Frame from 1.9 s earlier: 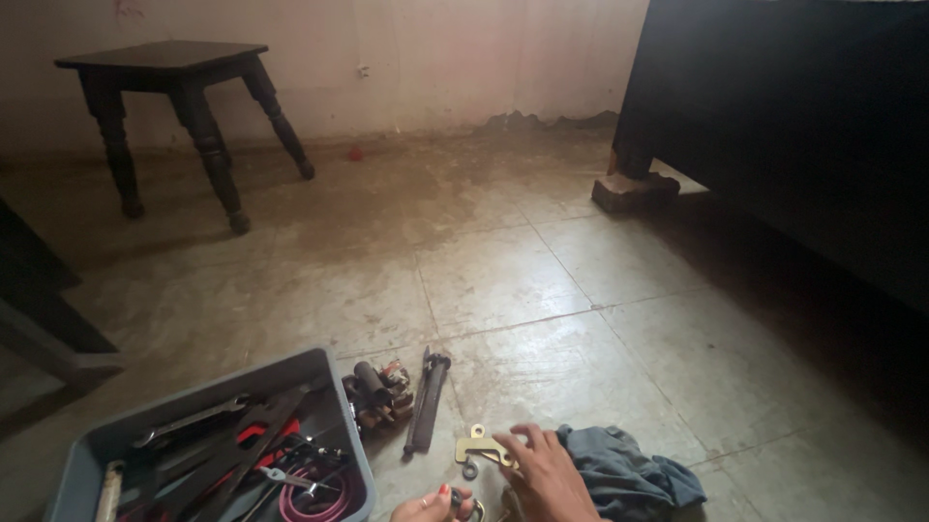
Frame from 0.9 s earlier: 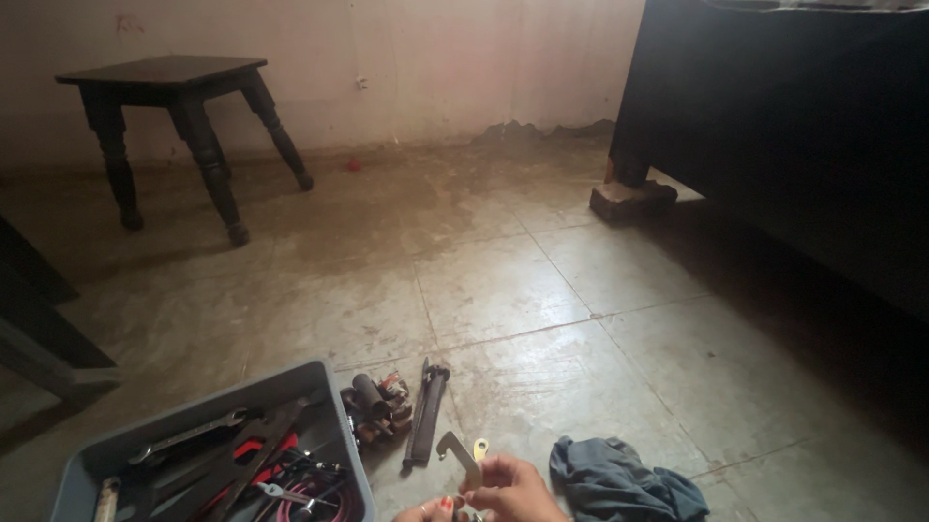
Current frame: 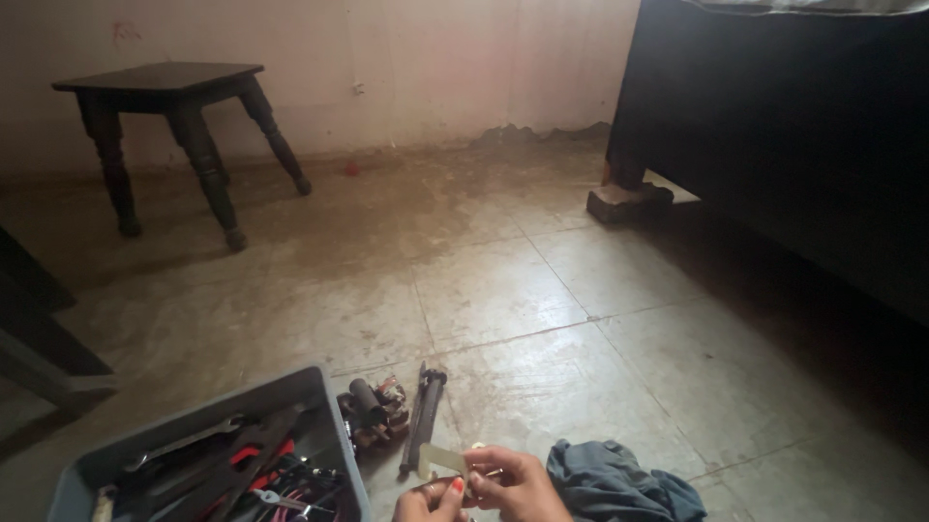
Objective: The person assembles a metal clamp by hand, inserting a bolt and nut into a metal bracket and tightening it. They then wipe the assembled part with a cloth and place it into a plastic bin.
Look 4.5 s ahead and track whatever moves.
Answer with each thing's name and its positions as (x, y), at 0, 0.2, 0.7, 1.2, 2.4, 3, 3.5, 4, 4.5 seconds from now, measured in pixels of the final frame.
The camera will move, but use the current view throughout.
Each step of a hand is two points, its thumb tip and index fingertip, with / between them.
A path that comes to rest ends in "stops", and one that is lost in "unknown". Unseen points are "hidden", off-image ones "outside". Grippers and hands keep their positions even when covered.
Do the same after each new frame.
hooked brass clamp arm: (446, 460) (443, 456) (441, 450) (441, 454) (419, 494) (429, 475) (433, 472) (428, 469) (421, 480)
curved forked brass clamp arm: outside outside outside outside outside outside outside outside (490, 500)
left hand: (458, 485)/(464, 481) (453, 481)/(456, 479) (451, 478)/(451, 477) (449, 478)/(458, 480) (426, 516)/(435, 516) (432, 505)/(443, 507) (438, 496)/(445, 497) (435, 502)/(445, 499) (428, 507)/(441, 509)
right hand: (470, 477)/(461, 459) (462, 479)/(459, 458) (459, 478)/(458, 460) (460, 483)/(458, 465) outside/(458, 515) (447, 518)/(442, 500) (457, 503)/(452, 477) outside (509, 496)/(511, 496)

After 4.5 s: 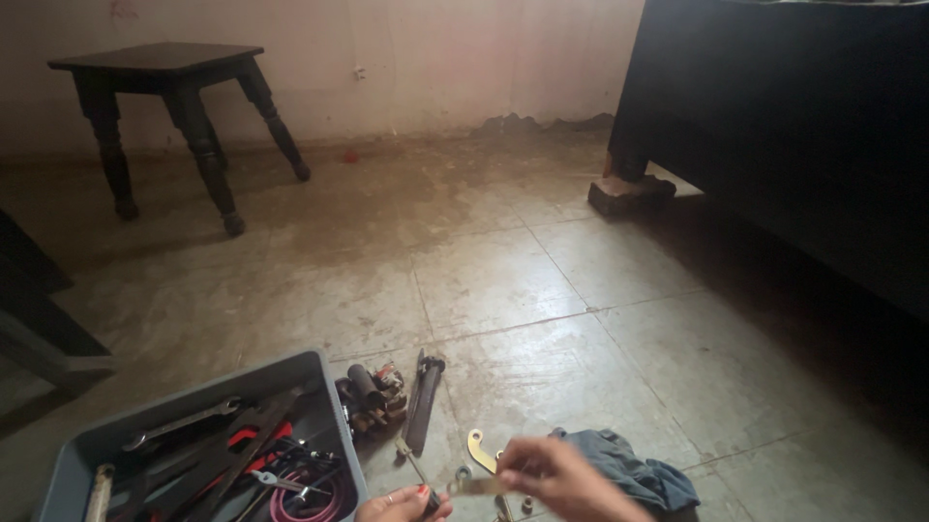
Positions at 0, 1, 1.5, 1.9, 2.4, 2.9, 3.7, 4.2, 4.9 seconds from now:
hooked brass clamp arm: (415, 467) (467, 469) (438, 456) (396, 445) (402, 442) (431, 443) (432, 458) (432, 466) (423, 477)
curved forked brass clamp arm: (483, 486) (509, 495) (469, 497) (440, 499) (476, 477) (484, 501) (480, 519) stops
pivot bolt with washers: (433, 500) (444, 499) (450, 498) (420, 470) (424, 473) (452, 473) (446, 495) (442, 503) (436, 514)
left hand: (422, 494)/(435, 496) (462, 508)/(474, 510) (443, 485)/(455, 486) (415, 465)/(422, 459) (411, 468)/(419, 463) (437, 468)/(449, 466) (439, 485)/(449, 484) (438, 496)/(446, 499) (427, 505)/(438, 505)
right hand: (503, 483)/(504, 482) (526, 494)/(532, 478) (512, 488)/(526, 465) (460, 509)/(458, 497) (510, 418)/(504, 406) (472, 479)/(467, 471) (471, 498)/(459, 495) (454, 506)/(451, 509) (508, 485)/(498, 470)

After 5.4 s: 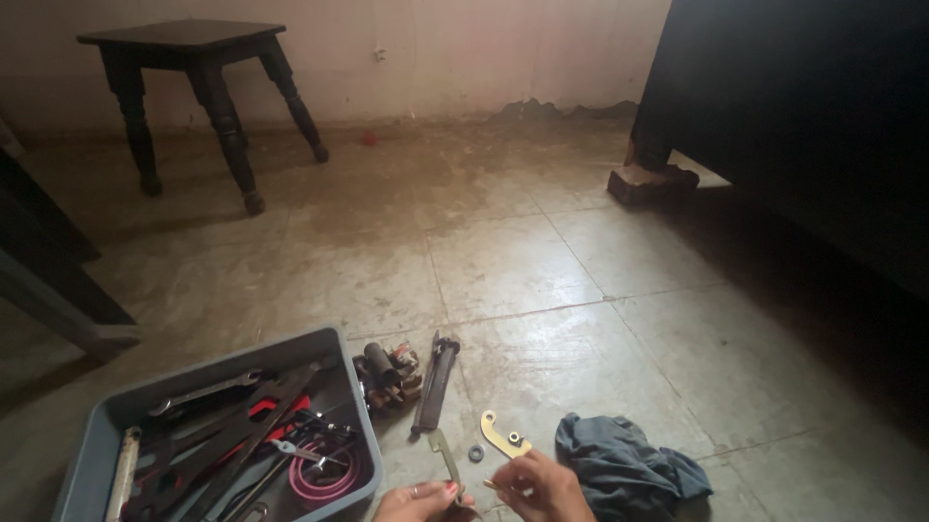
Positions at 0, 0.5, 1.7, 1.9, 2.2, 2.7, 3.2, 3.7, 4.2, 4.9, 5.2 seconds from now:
hooked brass clamp arm: (447, 458) (461, 450) (519, 446) (532, 446) (538, 444) (516, 448) (529, 430) (506, 444) (516, 436) (509, 447) (517, 458)
curved forked brass clamp arm: (501, 490) (482, 511) (525, 465) (536, 464) (544, 461) (513, 462) (524, 444) (497, 457) (513, 448) (491, 472) (503, 493)
pivot bolt with washers: (460, 494) hidden (502, 408) (517, 405) (525, 399) (514, 382) (535, 373) (515, 381) (519, 407) (521, 415) (528, 420)
left hand: (451, 488)/(462, 489) (460, 478)/(471, 477) (502, 424)/(509, 363) (517, 426)/(527, 360) (530, 421)/(532, 356) (511, 400)/(495, 376) (523, 395)/(533, 351) (505, 397)/(508, 359) (516, 426)/(511, 391) (447, 490)/(429, 462) (430, 485)/(426, 463)
right hand: (503, 498)/(500, 483) (478, 492)/(476, 482) (534, 410)/(516, 407) (542, 405)/(527, 398) (550, 399)/(538, 392) (548, 381)/(536, 379) (559, 376)/(548, 368) (542, 388)/(529, 376) (537, 399)/(524, 398) (542, 404)/(532, 416) (547, 410)/(535, 419)

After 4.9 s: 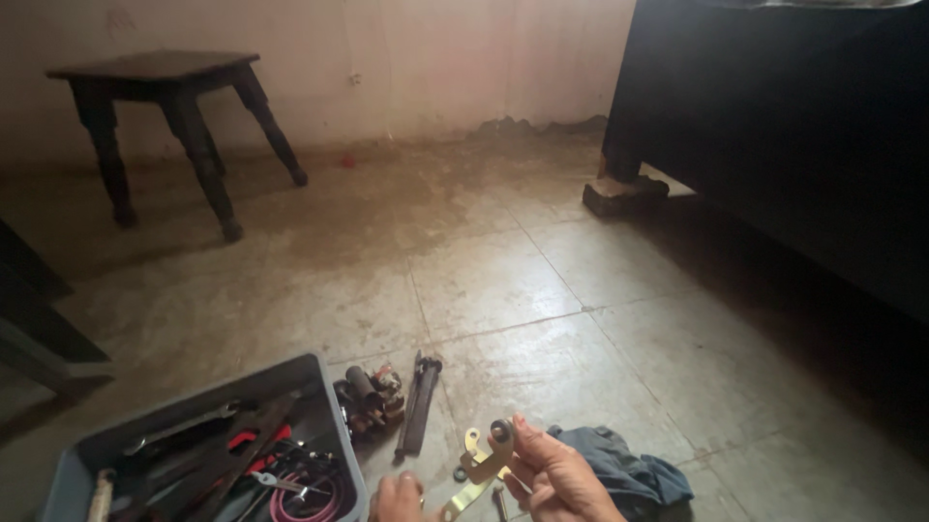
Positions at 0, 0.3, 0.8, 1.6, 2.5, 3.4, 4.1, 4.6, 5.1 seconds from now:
hooked brass clamp arm: (491, 464) (499, 475) (501, 455) (513, 436) (524, 440) (500, 435) (487, 446) (468, 472) (465, 475)
curved forked brass clamp arm: (473, 490) (486, 510) (494, 490) (516, 453) (515, 459) (519, 452) (491, 463) (471, 487) (470, 489)
pivot bolt with washers: (501, 431) (508, 435) (519, 420) (510, 381) (504, 374) (489, 388) (483, 394) (462, 425) (449, 427)
small metal nut: hidden hidden (482, 392) (501, 381) (495, 376) (487, 395) (483, 396) hidden hidden
left hand: (435, 511)/(416, 484) (417, 507)/(412, 485) (475, 400)/(473, 380) (502, 394)/(501, 351) (502, 386)/(488, 358) (488, 402)/(491, 371) (480, 411)/(491, 394) (458, 434)/(470, 427) (458, 438)/(458, 428)
right hand: (521, 418)/(512, 431) (525, 424)/(515, 433) (537, 411)/(530, 414) (536, 381)/(528, 381) (529, 377)/(518, 363) (505, 396)/(494, 374) (496, 402)/(486, 380) (521, 495)/(508, 481) (487, 445)/(484, 425)

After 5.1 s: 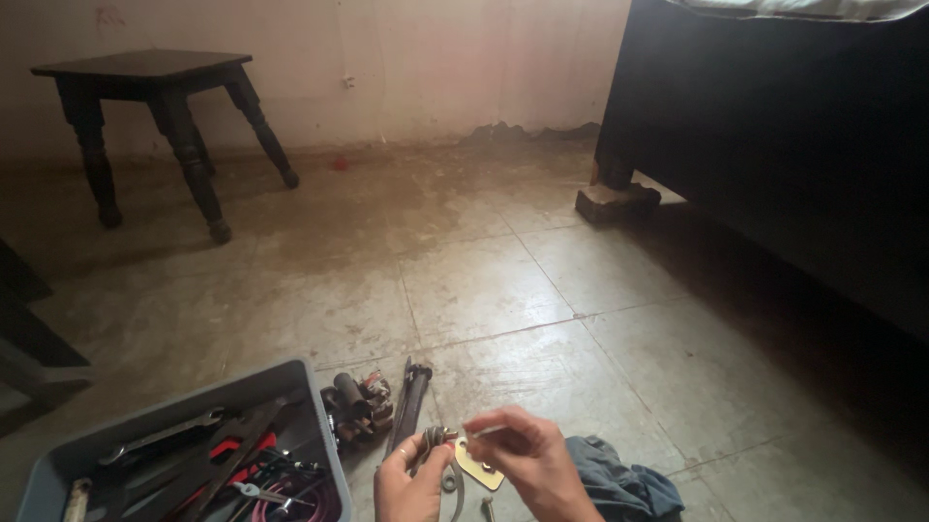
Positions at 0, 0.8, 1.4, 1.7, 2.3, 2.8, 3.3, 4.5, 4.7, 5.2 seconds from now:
hooked brass clamp arm: (454, 486) (470, 475) (466, 465) (470, 464) (471, 470) (467, 460) (463, 460) (462, 464) (461, 460) (468, 454)
curved forked brass clamp arm: (459, 500) (494, 489) (491, 475) (485, 480) (485, 487) (487, 481) (483, 478) (491, 475) (491, 472) (495, 467)
pivot bolt with washers: (438, 436) (465, 421) (456, 414) (451, 418) (452, 413) (455, 407) (451, 407) (452, 407) (454, 403) (461, 399)
left hand: (448, 448)/(447, 438) (445, 414)/(469, 414) (426, 408)/(467, 418) (426, 405)/(466, 424) (429, 403)/(469, 422) (428, 399)/(472, 422) (423, 399)/(463, 418) (423, 399)/(463, 406) (427, 395)/(465, 402) (436, 393)/(472, 397)
right hand: (476, 456)/(473, 435) (480, 427)/(473, 408) (471, 424)/(463, 400) (466, 428)/(452, 412) (458, 428)/(457, 408) (463, 423)/(462, 401) (463, 420)/(459, 405) (463, 411)/(465, 397) (464, 412)/(466, 395) (471, 412)/(471, 388)

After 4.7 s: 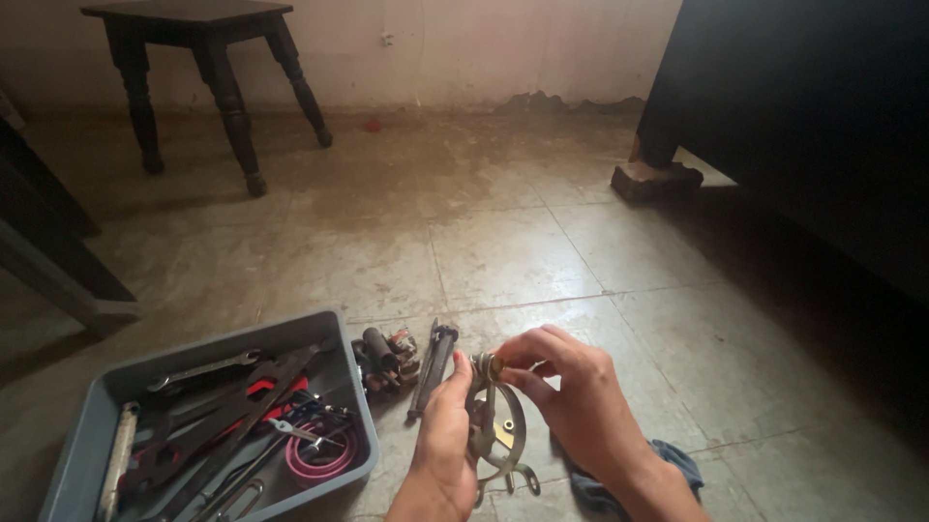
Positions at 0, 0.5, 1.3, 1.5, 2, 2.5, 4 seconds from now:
hooked brass clamp arm: (489, 421) (497, 415) (495, 419) (513, 418) (520, 416) (522, 410) (492, 444)
curved forked brass clamp arm: (518, 435) (523, 430) (522, 436) (524, 433) (523, 432) (533, 432) (546, 454)
pivot bolt with washers: (485, 365) (493, 362) (493, 366) (507, 358) (515, 353) (522, 361) (505, 376)
left hand: (459, 356)/(496, 366) (469, 354)/(504, 362) (474, 358)/(486, 364) (516, 364)/(508, 349) (514, 363)/(505, 342) (538, 383)/(511, 347) (484, 378)/(499, 364)
right hand: (501, 371)/(503, 356) (506, 373)/(507, 350) (508, 383)/(507, 363) (523, 375)/(520, 366) (531, 365)/(525, 358) (543, 363)/(530, 384) (530, 375)/(525, 376)

